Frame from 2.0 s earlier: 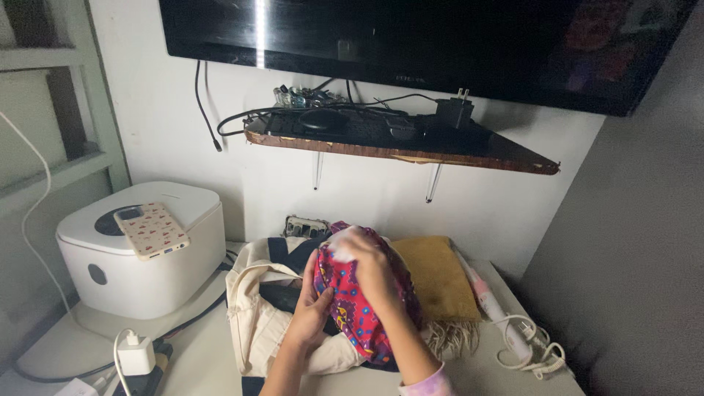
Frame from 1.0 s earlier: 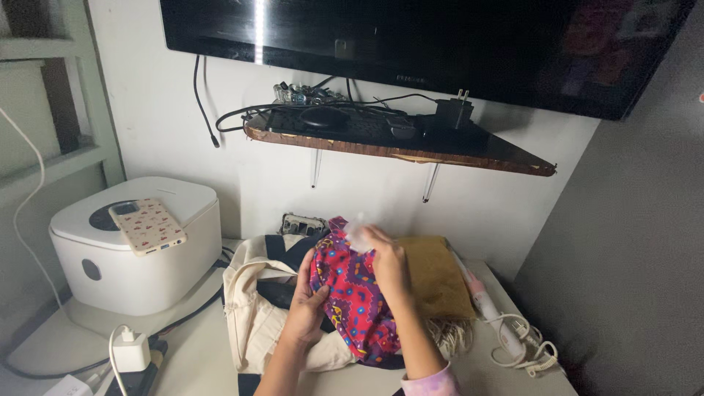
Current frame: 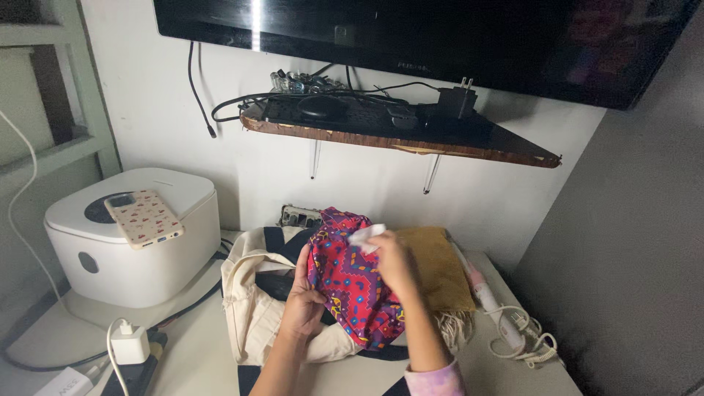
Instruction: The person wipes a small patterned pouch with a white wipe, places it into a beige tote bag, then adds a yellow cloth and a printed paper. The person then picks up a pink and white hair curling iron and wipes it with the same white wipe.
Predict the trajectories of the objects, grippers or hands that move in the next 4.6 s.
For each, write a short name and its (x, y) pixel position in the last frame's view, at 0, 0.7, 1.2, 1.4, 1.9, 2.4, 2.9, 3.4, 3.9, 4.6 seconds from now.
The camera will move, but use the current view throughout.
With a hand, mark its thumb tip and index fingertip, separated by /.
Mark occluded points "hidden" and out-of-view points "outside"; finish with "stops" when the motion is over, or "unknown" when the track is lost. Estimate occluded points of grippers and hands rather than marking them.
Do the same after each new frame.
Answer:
pink and purple patterned pouch: (354, 279) (357, 253) (353, 259) (355, 255) (355, 257) (353, 260) (358, 271) (360, 271) (359, 275) (350, 259)
white wipe: (367, 238) (380, 224) (346, 240) (318, 264) (333, 290) (361, 259) (368, 286) (386, 278) (350, 266) (348, 266)
left hand: (324, 304)/(309, 244) (332, 278)/(327, 245) (328, 278)/(316, 244) (327, 279)/(314, 246) (327, 276)/(313, 241) (326, 276)/(312, 242) (326, 275)/(317, 242) (327, 275)/(320, 246) (326, 279)/(330, 259) (323, 278)/(315, 248)
right hand: (378, 247)/(368, 237) (391, 238)/(384, 228) (350, 255)/(348, 249) (328, 277)/(322, 270) (348, 293)/(338, 290) (363, 271)/(360, 262) (379, 293)/(370, 279) (393, 283)/(385, 268) (360, 260)/(351, 251) (355, 274)/(348, 264)

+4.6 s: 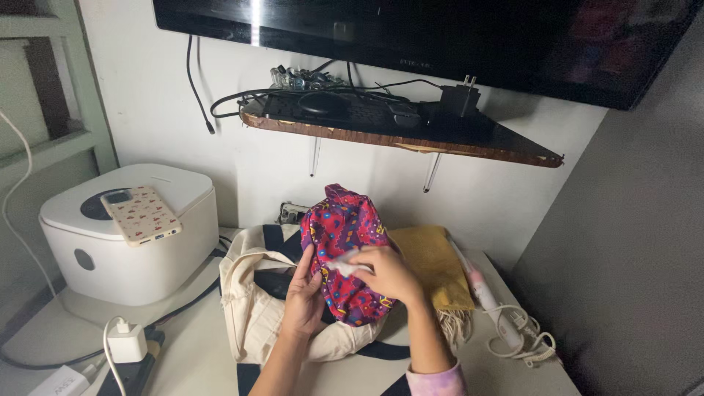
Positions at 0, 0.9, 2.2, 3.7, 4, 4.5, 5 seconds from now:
white wipe: (347, 264) (362, 257) (354, 297) (380, 295) (395, 292) (348, 319) (351, 331)
left hand: (321, 276)/(313, 246) (326, 296)/(317, 247) stops
right hand: (354, 272)/(347, 262) (371, 255)/(368, 247) (370, 301)/(360, 297) (394, 297)/(379, 297) (413, 297)/(397, 292) (364, 323)/(348, 324) (368, 324)/(352, 327)

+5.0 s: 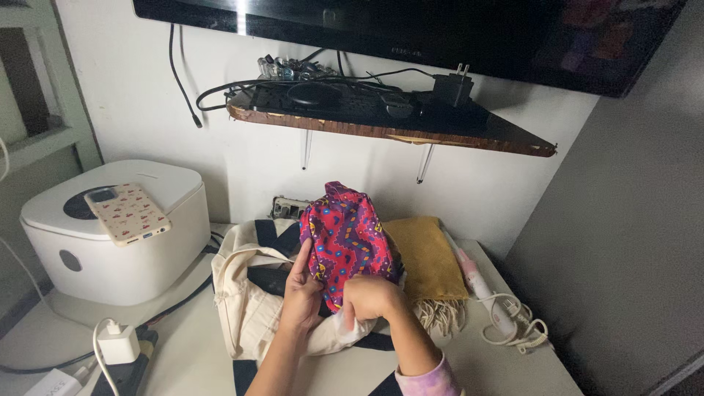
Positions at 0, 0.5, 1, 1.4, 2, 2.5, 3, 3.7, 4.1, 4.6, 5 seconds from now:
white wipe: (347, 323) (383, 295) (342, 322) (322, 290) (317, 301) (329, 249) (350, 238) (312, 269) (362, 277) (375, 223) (352, 266)
left hand: (325, 288)/(310, 239) (325, 287)/(310, 239) (324, 287)/(309, 238) (321, 288)/(310, 238) (307, 288)/(311, 237) (321, 284)/(311, 235) stops
right hand: (363, 316)/(348, 320) (401, 296)/(386, 292) (358, 320)/(340, 326) (329, 291)/(318, 288) (336, 303)/(319, 304) (340, 253)/(335, 247) (357, 251)/(355, 245) (324, 278)/(320, 270) (375, 289)/(367, 281) (383, 239)/(380, 229) (362, 277)/(359, 267)

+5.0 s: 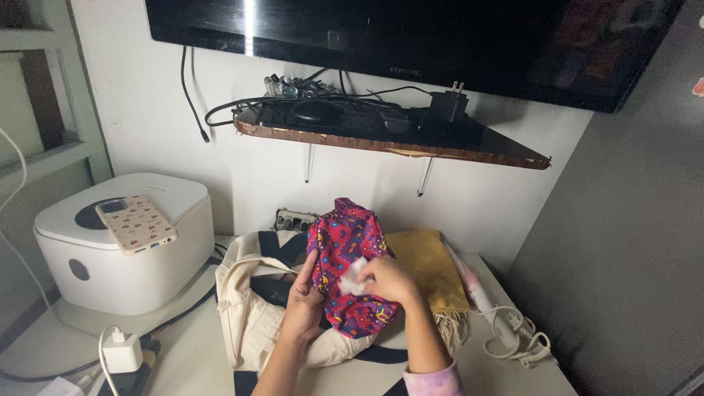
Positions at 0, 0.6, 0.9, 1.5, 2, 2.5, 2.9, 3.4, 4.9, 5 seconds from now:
pink and purple patterned pouch: (352, 270) (350, 271) (353, 270) (360, 274) (362, 278) (362, 283) (361, 288) (363, 289) (349, 264) (348, 265)
white wipe: (354, 278) (370, 234) (332, 247) (337, 227) (336, 233) (375, 216) (354, 223) (367, 220) (378, 219) (368, 220)
left hand: (326, 299)/(317, 252) (327, 299)/(318, 252) (323, 301)/(302, 248) (327, 303)/(320, 253) (326, 308)/(327, 254) (327, 311)/(330, 258) (327, 312)/(332, 261) (331, 310)/(337, 263) (317, 299)/(293, 244) (316, 301)/(291, 246)
right hand: (364, 290)/(361, 279) (365, 248)/(363, 232) (328, 264)/(323, 247) (345, 249)/(330, 233) (348, 255)/(325, 239) (388, 235)/(374, 215) (370, 242)/(352, 228) (383, 238)/(366, 221) (398, 230)/(390, 218) (386, 238)/(376, 228)

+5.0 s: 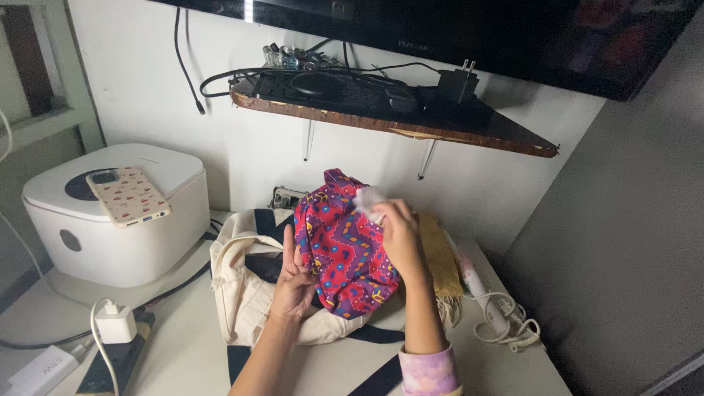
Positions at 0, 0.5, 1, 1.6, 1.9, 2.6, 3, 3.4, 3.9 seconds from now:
pink and purple patterned pouch: (347, 246) (338, 240) (341, 241) (370, 269) (369, 263) (373, 259) (358, 270) (357, 273) (364, 257)
white wipe: (370, 202) (331, 253) (336, 257) (424, 248) (417, 236) (309, 235) (338, 219) (332, 224) (307, 233)
left hand: (314, 282)/(290, 225) (311, 279)/(288, 223) (284, 257)/(305, 229) (313, 268)/(316, 234) (328, 268)/(320, 240) (333, 268)/(325, 243) (328, 272)/(320, 240) (325, 272)/(316, 237) (326, 267)/(313, 239)
right hand: (387, 221)/(378, 211) (336, 266)/(336, 253) (333, 277)/(335, 250) (414, 260)/(411, 240) (411, 244)/(413, 228) (320, 248)/(302, 243) (360, 232)/(336, 214) (354, 235)/(332, 222) (331, 245)/(308, 226)

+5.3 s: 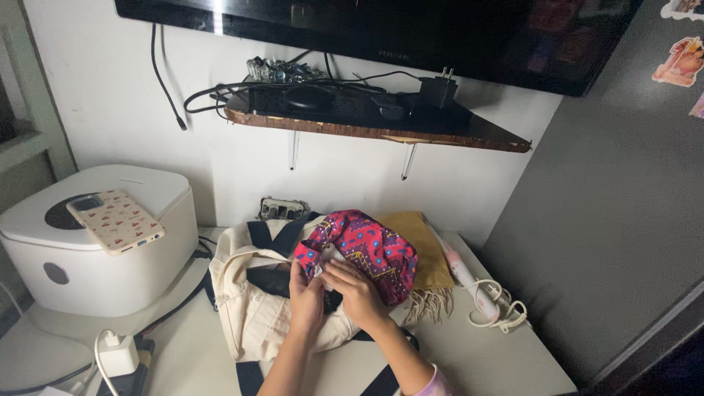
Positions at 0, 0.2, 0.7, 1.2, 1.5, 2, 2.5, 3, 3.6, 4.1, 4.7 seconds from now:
pink and purple patterned pouch: (363, 255) (362, 255) (357, 257) (365, 261) (365, 264) (376, 272) (364, 266) (357, 257) (347, 253) (338, 251) (338, 250)
white wipe: (330, 260) (331, 261) (368, 239) (354, 247) (377, 244) (351, 246) (392, 234) (355, 248) (333, 261) (365, 251) (338, 259)
left hand: (322, 278)/(308, 250) (323, 279)/(308, 250) (327, 282)/(316, 257) (325, 274)/(311, 249) (330, 266)/(319, 249) (331, 277)/(326, 255) (325, 272)/(320, 257) (313, 272)/(308, 259) (303, 273)/(297, 258) (296, 271)/(286, 262) (295, 275)/(286, 261)
right hand: (341, 282)/(324, 272) (348, 284)/(328, 273) (379, 261)/(372, 235) (362, 271)/(344, 257) (391, 263)/(388, 234) (362, 273)/(341, 253) (396, 262)/(389, 231) (365, 274)/(341, 260) (350, 284)/(328, 268) (376, 278)/(353, 257) (361, 282)/(339, 265)

